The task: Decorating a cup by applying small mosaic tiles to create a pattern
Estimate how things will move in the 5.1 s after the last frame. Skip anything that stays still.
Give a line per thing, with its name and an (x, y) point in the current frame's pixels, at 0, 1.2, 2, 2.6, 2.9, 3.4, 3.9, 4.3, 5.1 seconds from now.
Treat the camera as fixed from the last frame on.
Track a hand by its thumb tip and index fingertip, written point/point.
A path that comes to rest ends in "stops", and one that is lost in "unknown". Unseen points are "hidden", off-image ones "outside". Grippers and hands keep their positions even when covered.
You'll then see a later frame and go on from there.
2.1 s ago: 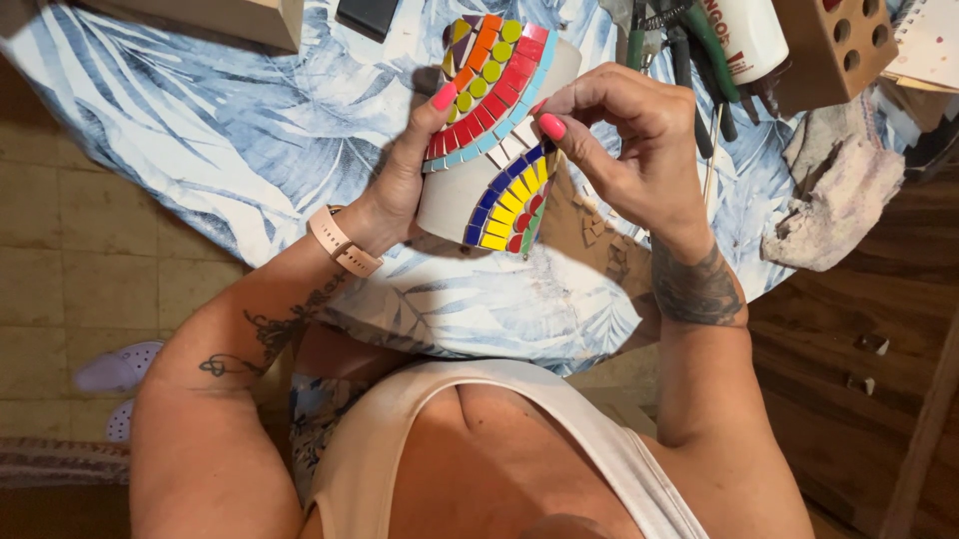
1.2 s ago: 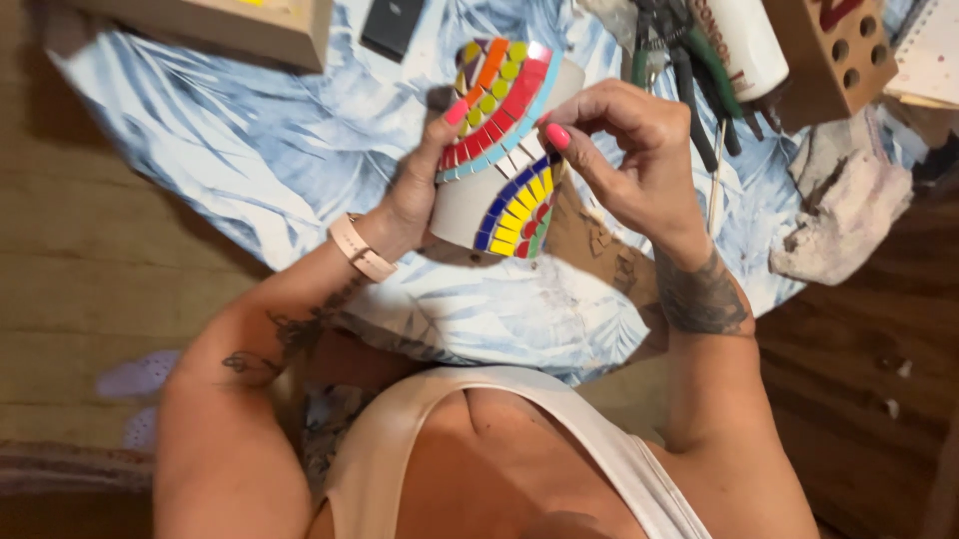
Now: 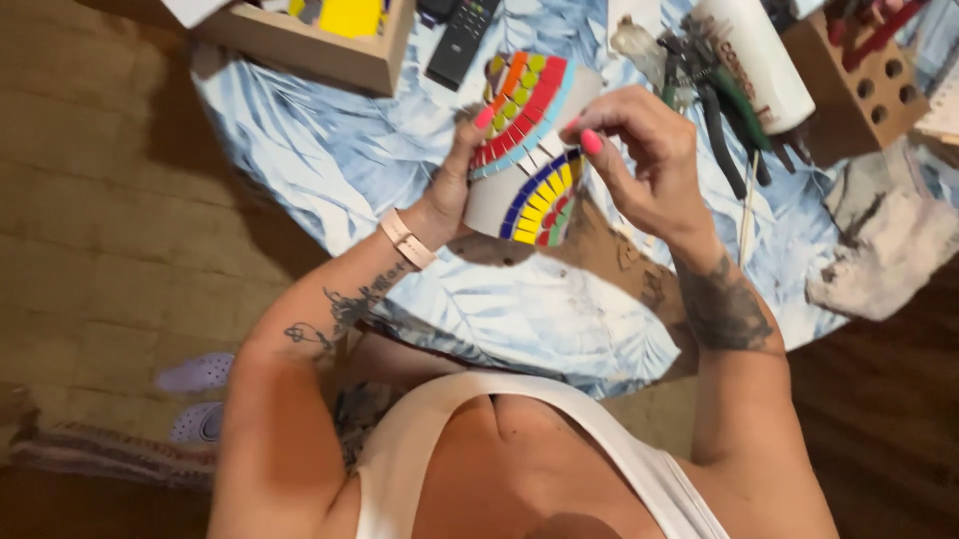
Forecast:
small white tile: (529, 165) (529, 171) (529, 172) (531, 177) (531, 176) (533, 176) (522, 182) (522, 183) (530, 175)
small white tile: (539, 154) (539, 161) (540, 164) (541, 169) (540, 168) (543, 168) (530, 175) (531, 174) (539, 166)
left hand: (487, 122)/(525, 124) (483, 127)/(545, 128) (486, 132)/(543, 127) (492, 134)/(547, 131) (489, 132)/(550, 133) (485, 136)/(530, 135) (486, 129)/(548, 133) stops
right hand: (583, 131)/(571, 130) (564, 144)/(564, 135) (566, 149)/(564, 137) (581, 157)/(565, 149) (582, 157)/(557, 150) (575, 169)/(555, 158) (565, 162)/(537, 157) (567, 163)/(538, 158) (577, 162)/(552, 155)

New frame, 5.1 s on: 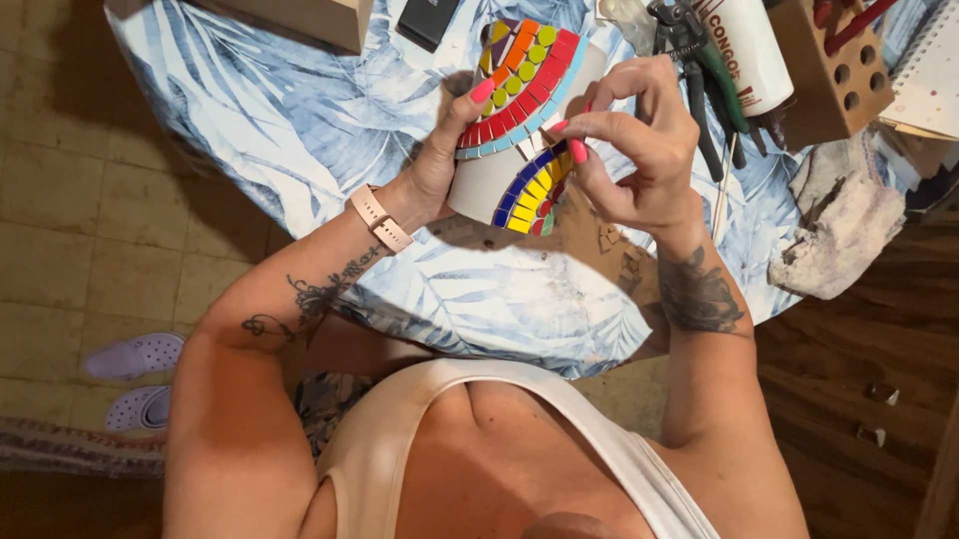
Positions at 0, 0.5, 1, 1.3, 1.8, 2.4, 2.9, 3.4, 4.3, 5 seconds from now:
small white tile: (536, 141) (543, 145) (534, 138) (538, 136) (585, 168) (629, 198) (612, 189) hidden hidden hidden
white trapezoid tile: (550, 130) (556, 134) (549, 126) (549, 122) (546, 117) (550, 120) (555, 132) (565, 149) (558, 147) (552, 146)
left hand: (483, 97)/(546, 98) (478, 107)/(559, 111) (482, 100)/(525, 94) (478, 99)/(520, 102) (481, 87)/(490, 78) (496, 90)/(508, 91) (505, 86)/(548, 102) (492, 112)/(539, 115) (488, 112)/(534, 117) (493, 110)/(544, 109)
right hand: (582, 139)/(556, 130) (662, 98)/(656, 94) (541, 173)/(570, 153) (524, 162)/(559, 143) (516, 151)/(545, 147) (608, 195)/(642, 195) (602, 187)/(624, 181) (568, 155)/(584, 143) (557, 154)/(576, 147) (602, 137)/(580, 146)

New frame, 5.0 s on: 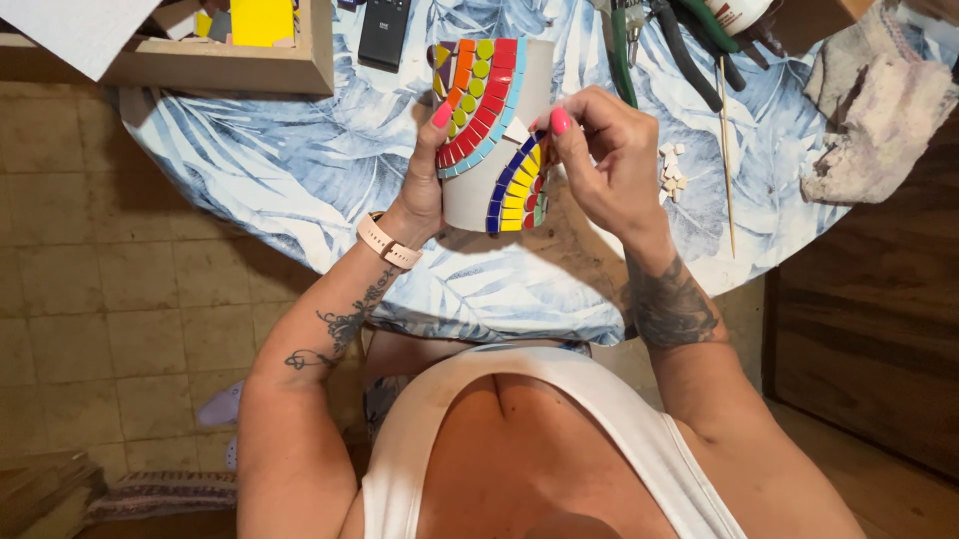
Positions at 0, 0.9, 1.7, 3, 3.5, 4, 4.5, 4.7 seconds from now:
white trapezoid tile: (517, 132) (515, 127) (537, 89) (537, 95) (511, 124) stops
left hand: (448, 117)/(504, 98) (455, 97)/(493, 87) (448, 88)/(508, 88) (435, 112)/(505, 83) stops
right hand: (556, 112)/(542, 125) (514, 135)/(534, 119) (528, 102)/(555, 91) (543, 100)/(540, 84) (511, 118)/(516, 106) (522, 104)/(527, 101) (516, 125)/(517, 113) (515, 127)/(518, 109)

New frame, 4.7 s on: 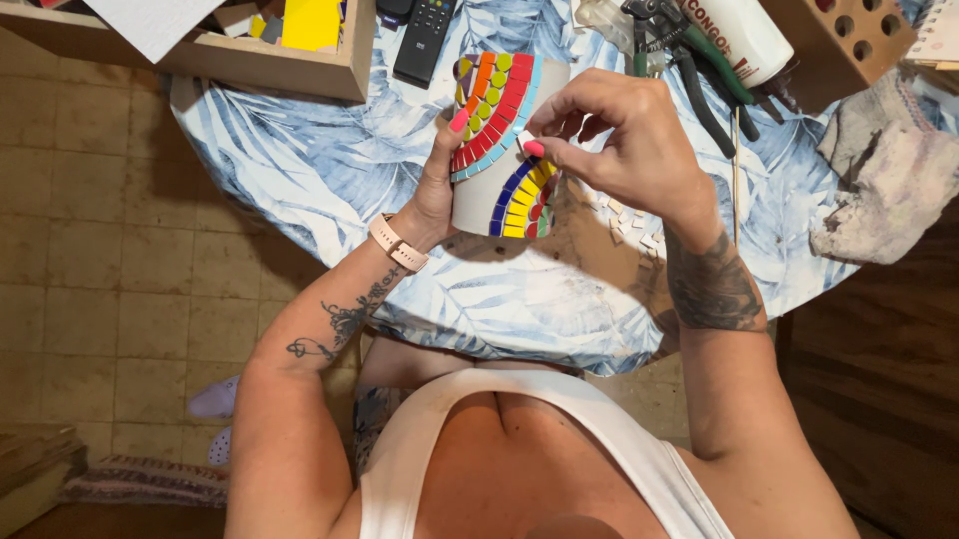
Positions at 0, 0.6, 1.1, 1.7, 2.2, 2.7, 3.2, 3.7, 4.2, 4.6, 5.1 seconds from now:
mosaic-decorated cup: (506, 145) (507, 145) (506, 146) (504, 144) (505, 144) (505, 144) (505, 144) (507, 143) (495, 141) (474, 122) (476, 123)
white trapezoid tile: (524, 141) (532, 136) (532, 135) (525, 136) (544, 122) (546, 118) (527, 146) (510, 148) (494, 149) (481, 151) (483, 155)
left hand: (461, 121)/(525, 113) (465, 123)/(511, 114) (461, 125)/(517, 111) (455, 123)/(519, 110) (457, 123)/(524, 111) (454, 126)/(521, 108) (461, 126)/(514, 112) (464, 126)/(517, 113) (453, 134)/(491, 104) (434, 119)/(464, 92) (435, 123)/(466, 95)
right hand: (531, 142)/(535, 126) (527, 136)/(542, 123) (530, 137)/(541, 121) (540, 121)/(537, 118) (541, 126)/(541, 117) (557, 112)/(540, 90) (534, 146)/(523, 140) (515, 168)/(498, 160) (483, 176)/(497, 156) (476, 156)/(505, 143) (475, 156)/(500, 139)

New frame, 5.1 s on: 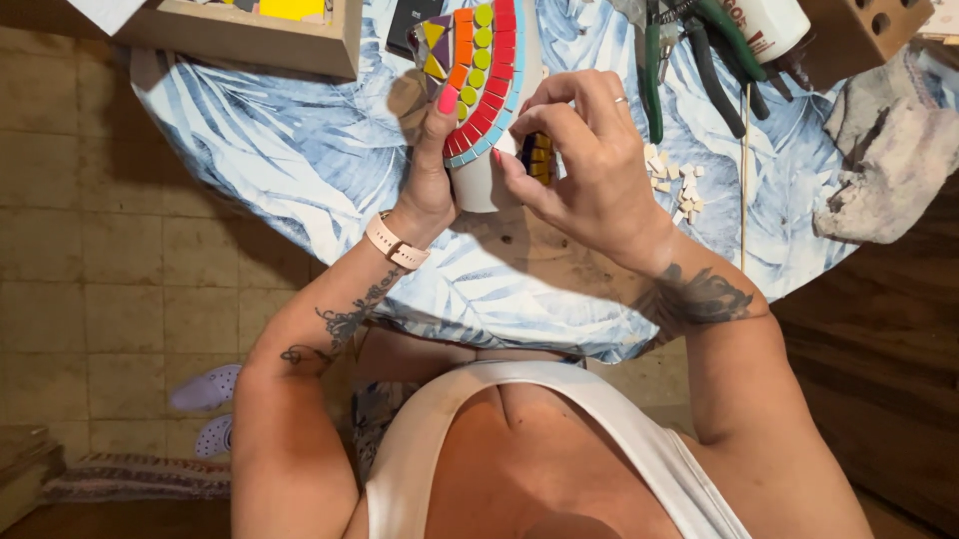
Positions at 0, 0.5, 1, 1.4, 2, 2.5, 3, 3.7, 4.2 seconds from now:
mosaic-decorated cup: (489, 105) (488, 105) (497, 110) (502, 118) stops
white trapezoid tile: (506, 144) (508, 142) (564, 96) (541, 107) (537, 107) (532, 111) (534, 107) (525, 109) (534, 109)
left hand: (446, 105)/(475, 72) (448, 101)/(480, 71) (446, 109)/(490, 71) (451, 107)/(500, 83) (449, 109)/(501, 72) stops
right hand: (499, 145)/(526, 126) (505, 147)/(525, 130) (568, 103)/(582, 90) (538, 113)/(560, 96) (534, 113)/(554, 96) (549, 100)/(560, 101) (530, 111)/(556, 102) (561, 87)/(558, 100) (533, 112)/(558, 103)

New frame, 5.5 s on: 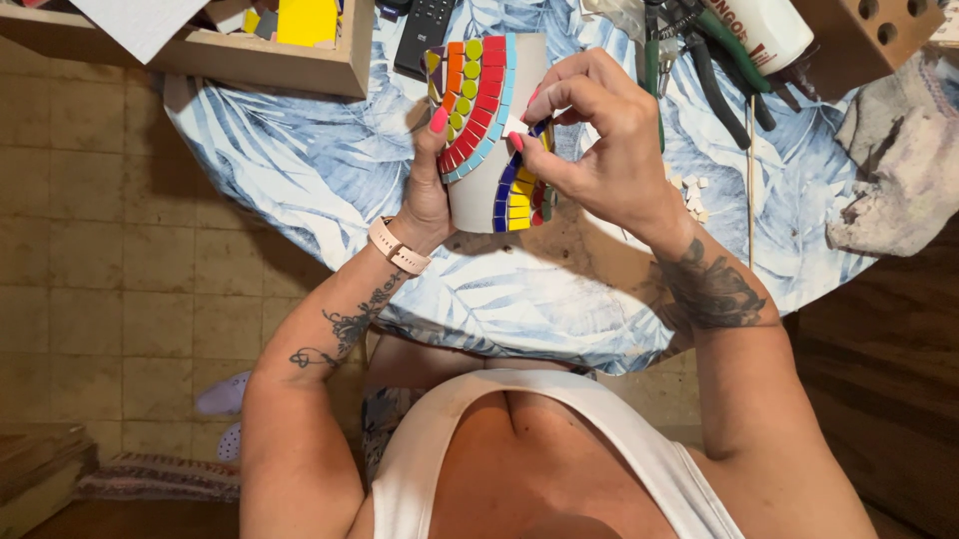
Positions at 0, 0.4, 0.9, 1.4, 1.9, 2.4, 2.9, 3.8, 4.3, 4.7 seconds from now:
mosaic-decorated cup: (491, 133) (489, 135) (491, 136) (494, 137) (492, 136) (494, 136) (503, 144) (507, 152) (503, 146) (493, 147)
small white tile piece: hidden hidden hidden hidden hidden hidden hidden (644, 200) (653, 139) (541, 89)
left hand: (439, 124)/(489, 96) (437, 123)/(511, 102) (443, 124)/(485, 99) (443, 127)/(496, 103) (440, 126)/(502, 99) (445, 128)/(500, 105) (450, 136)/(492, 105) (455, 140)/(498, 106) (449, 144)/(524, 123) (445, 119)/(512, 111)
right hand: (514, 126)/(533, 120) (543, 102)/(531, 117) (508, 137)/(536, 118) (509, 133)/(540, 118) (539, 105)/(537, 123) (515, 132)/(541, 122) unknown

